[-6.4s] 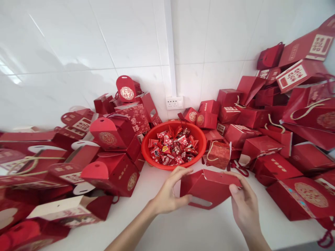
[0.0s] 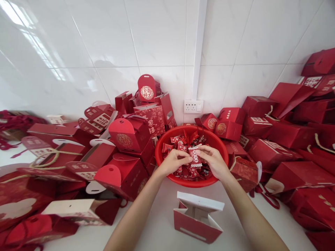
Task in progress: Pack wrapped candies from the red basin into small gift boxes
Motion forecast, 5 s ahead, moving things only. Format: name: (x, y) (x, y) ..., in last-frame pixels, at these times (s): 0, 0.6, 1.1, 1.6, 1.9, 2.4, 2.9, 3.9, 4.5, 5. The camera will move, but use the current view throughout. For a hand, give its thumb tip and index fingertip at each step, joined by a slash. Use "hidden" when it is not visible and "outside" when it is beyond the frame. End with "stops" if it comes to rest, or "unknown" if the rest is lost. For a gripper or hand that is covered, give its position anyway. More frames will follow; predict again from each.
handful of red and white wrapped candies: (195, 157) (208, 148) (211, 148) (211, 147) (209, 148) stops
left hand: (194, 159)/(192, 164) (191, 155)/(191, 152) (181, 142)/(184, 138) (183, 144)/(180, 145) (187, 142)/(184, 145) (194, 145)/(191, 139) (200, 146)/(194, 152) (177, 144)/(182, 145) (175, 143)/(176, 144) (176, 148)/(176, 148)
right hand: (195, 152)/(195, 150) (209, 142)/(208, 144) (212, 142)/(213, 145) (212, 143)/(213, 145) (209, 144)/(209, 145) (201, 149)/(204, 145) (199, 154)/(202, 146) (207, 147)/(207, 145) stops

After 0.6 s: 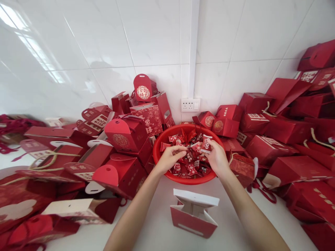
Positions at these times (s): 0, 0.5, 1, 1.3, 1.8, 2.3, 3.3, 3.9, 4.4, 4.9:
left hand: (188, 153)/(188, 150) (178, 140)/(182, 137) (181, 143)/(178, 144) (184, 140)/(181, 143) (191, 143)/(188, 138) (195, 144)/(190, 150) (175, 143)/(180, 144) (172, 142)/(173, 143) (173, 147)/(174, 146) (177, 142)/(177, 143)
right hand: (205, 140)/(204, 142) (208, 140)/(210, 142) (207, 141)/(210, 143) (205, 142)/(205, 143) (198, 147)/(201, 143) (195, 152)/(199, 144) (203, 144)/(203, 143) stops

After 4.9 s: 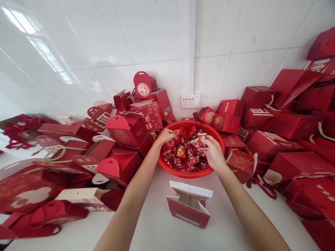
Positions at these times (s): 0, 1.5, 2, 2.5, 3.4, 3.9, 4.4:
handful of red and white wrapped candies: (200, 142) (200, 142) (201, 142) (211, 140) stops
left hand: (177, 138)/(177, 139) (172, 136)/(180, 134) (170, 135)/(176, 132) (189, 149)/(196, 151) (196, 153)/(194, 150) (201, 149)/(196, 146) (188, 151)/(188, 144)
right hand: (200, 139)/(201, 139) (201, 139)/(201, 138) (201, 139)/(201, 138) (210, 137)/(211, 136) stops

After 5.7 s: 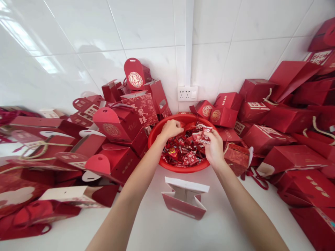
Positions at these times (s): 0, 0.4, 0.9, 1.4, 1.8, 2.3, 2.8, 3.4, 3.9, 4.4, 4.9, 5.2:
left hand: (180, 132)/(181, 134) (187, 146)/(184, 141) (183, 140)/(186, 140) (187, 154)/(188, 149) (186, 141)/(186, 144) (189, 130)/(188, 134) (197, 129)/(197, 132) (188, 161)/(196, 152) (190, 156)/(189, 154) (194, 137)/(193, 135) (190, 137)/(188, 139) (198, 130)/(193, 132)

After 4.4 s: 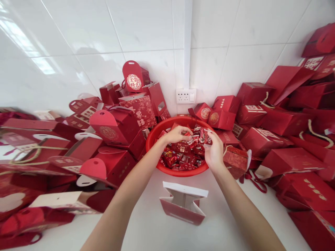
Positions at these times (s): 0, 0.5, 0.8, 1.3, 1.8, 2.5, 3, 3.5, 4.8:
left hand: (193, 140)/(192, 137) (189, 140)/(187, 142) (197, 133)/(192, 135) (198, 167)/(200, 161) (189, 153)/(196, 148) (189, 140)/(184, 141) (182, 139)/(190, 138) (186, 155)/(195, 155) (185, 142)/(188, 142)
right hand: (208, 133)/(207, 130) (207, 132)/(207, 130) (201, 132)/(201, 131) (214, 131)/(214, 132) stops

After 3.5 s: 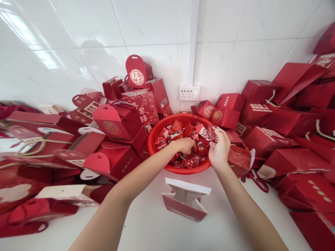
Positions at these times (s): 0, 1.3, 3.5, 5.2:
handful of red and white wrapped candies: (208, 134) (207, 134) (203, 161) (188, 168)
left hand: (187, 152)/(197, 153) (187, 139)/(190, 139) unknown
right hand: (216, 130)/(216, 129) (216, 130)/(215, 129) (207, 161)/(200, 149) (187, 173)/(179, 170)

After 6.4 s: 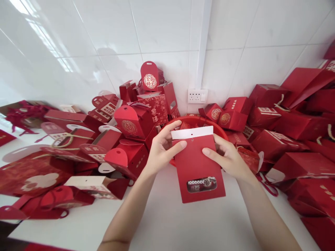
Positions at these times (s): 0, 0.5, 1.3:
red gift box with oval window: (199, 166) (199, 167) (202, 177)
handful of red and white wrapped candies: (201, 185) (198, 183) (204, 195)
left hand: (186, 142)/(182, 122) (189, 147)/(189, 142) (184, 161)/(187, 163)
right hand: (203, 148)/(196, 136) (216, 135)/(201, 145) (219, 150)/(209, 155)

